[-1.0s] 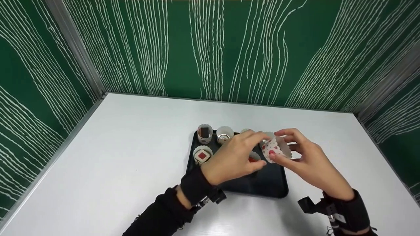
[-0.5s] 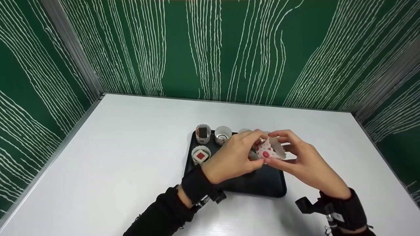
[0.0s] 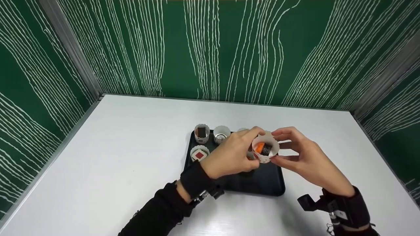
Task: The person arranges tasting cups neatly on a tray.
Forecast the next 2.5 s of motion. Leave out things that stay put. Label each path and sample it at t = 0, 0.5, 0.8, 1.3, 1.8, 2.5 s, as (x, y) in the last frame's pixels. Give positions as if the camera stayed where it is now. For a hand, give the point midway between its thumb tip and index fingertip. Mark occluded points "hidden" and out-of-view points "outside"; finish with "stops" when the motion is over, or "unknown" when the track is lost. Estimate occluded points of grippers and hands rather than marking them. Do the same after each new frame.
patterned paper cup with orange and black contents: (264, 147) (264, 149) (264, 150) (273, 150) (279, 155) (276, 163)
left hand: (269, 147) (276, 148) (280, 151) (284, 152) (289, 156) (284, 165)
right hand: (279, 147) (283, 151) (283, 153) (301, 148) stops

